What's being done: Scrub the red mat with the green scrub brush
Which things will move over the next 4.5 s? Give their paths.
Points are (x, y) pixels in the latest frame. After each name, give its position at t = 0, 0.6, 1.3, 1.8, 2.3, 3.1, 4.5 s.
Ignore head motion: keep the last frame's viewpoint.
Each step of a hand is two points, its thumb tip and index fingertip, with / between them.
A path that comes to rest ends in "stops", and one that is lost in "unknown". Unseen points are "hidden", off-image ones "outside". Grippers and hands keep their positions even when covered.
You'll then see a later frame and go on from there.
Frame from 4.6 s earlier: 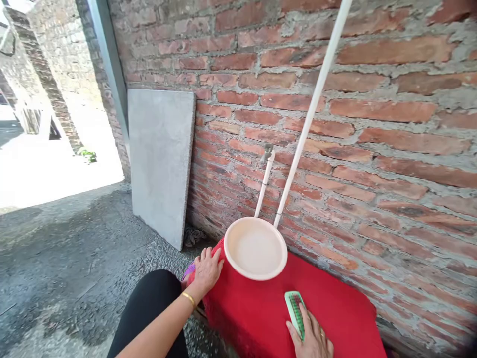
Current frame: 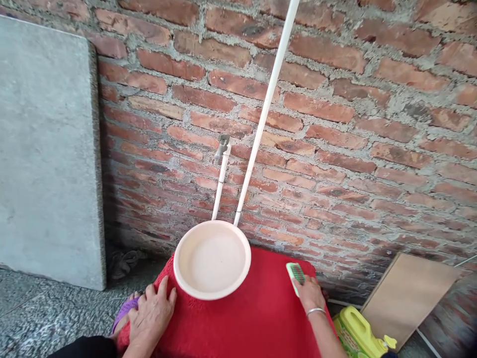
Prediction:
green scrub brush: (296, 277) (252, 258) (304, 290) (260, 283) (313, 328) (342, 357) outside
right hand: (297, 278)/(302, 280) (250, 262)/(254, 259) (305, 290)/(309, 294) (261, 286)/(266, 285) (314, 330)/(310, 330) (340, 351)/outside outside/(241, 353)

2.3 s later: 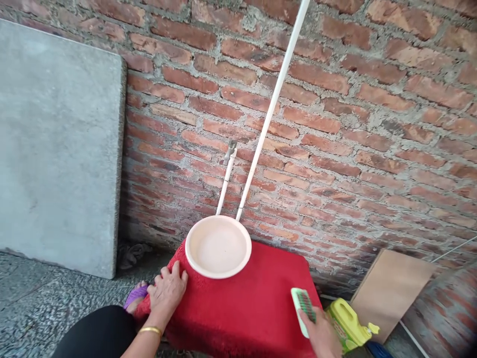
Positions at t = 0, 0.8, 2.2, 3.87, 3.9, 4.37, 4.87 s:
green scrub brush: (303, 309) (327, 331) (236, 334) (314, 317) (319, 320) (236, 300) (307, 302)
right hand: (304, 310)/(301, 312) (325, 326)/(327, 335) (239, 346)/(241, 326) (313, 313)/(316, 319) (319, 316)/(322, 323) (242, 308)/(243, 298) (308, 301)/(309, 305)

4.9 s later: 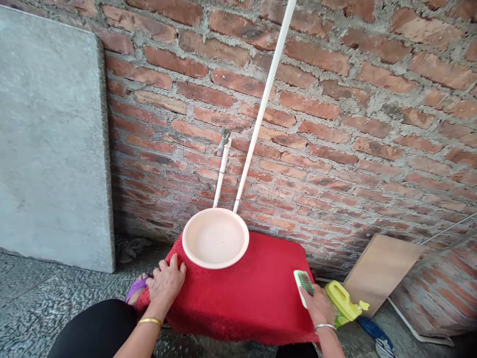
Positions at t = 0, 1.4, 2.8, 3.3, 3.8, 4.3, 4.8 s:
green scrub brush: (304, 286) hidden (265, 259) (245, 259) (306, 287) (270, 291) (304, 302)

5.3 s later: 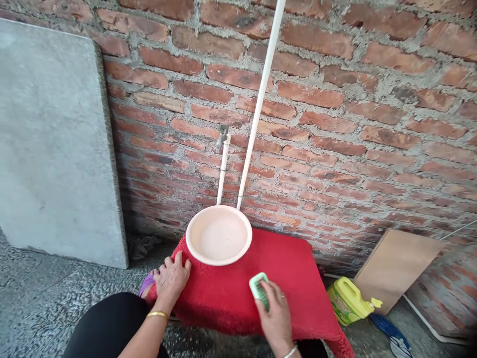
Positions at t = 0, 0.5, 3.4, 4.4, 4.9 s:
green scrub brush: (260, 290) (288, 290) (291, 280) hidden hidden
right hand: (262, 298)/(261, 282) (286, 293)/(288, 281) (288, 281)/(293, 269) unknown

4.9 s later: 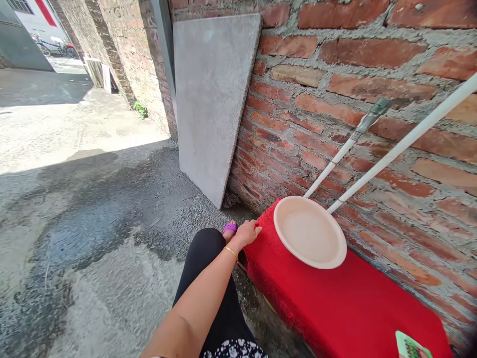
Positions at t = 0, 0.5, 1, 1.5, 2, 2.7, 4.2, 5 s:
green scrub brush: hidden (408, 353) (403, 353) (317, 278) outside (430, 351) (379, 283) (355, 260)

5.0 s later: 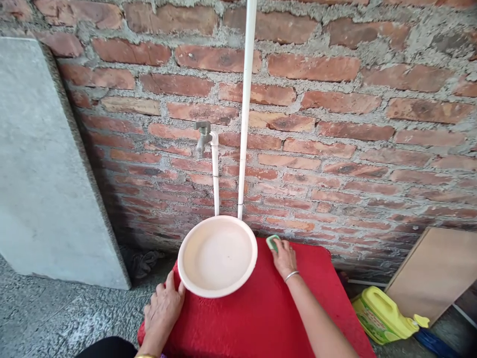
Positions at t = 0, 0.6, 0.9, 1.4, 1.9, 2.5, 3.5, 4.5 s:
green scrub brush: (274, 244) (289, 263) (272, 266) (319, 277) (293, 270) (271, 296) (292, 314) (311, 327)
right hand: (276, 250)/(274, 241) (290, 267)/(289, 258) (276, 274)/(271, 261) (320, 281)/(316, 270) (295, 279)/(292, 267) (276, 306)/(271, 291) (298, 325)/(292, 307) (312, 340)/(308, 321)

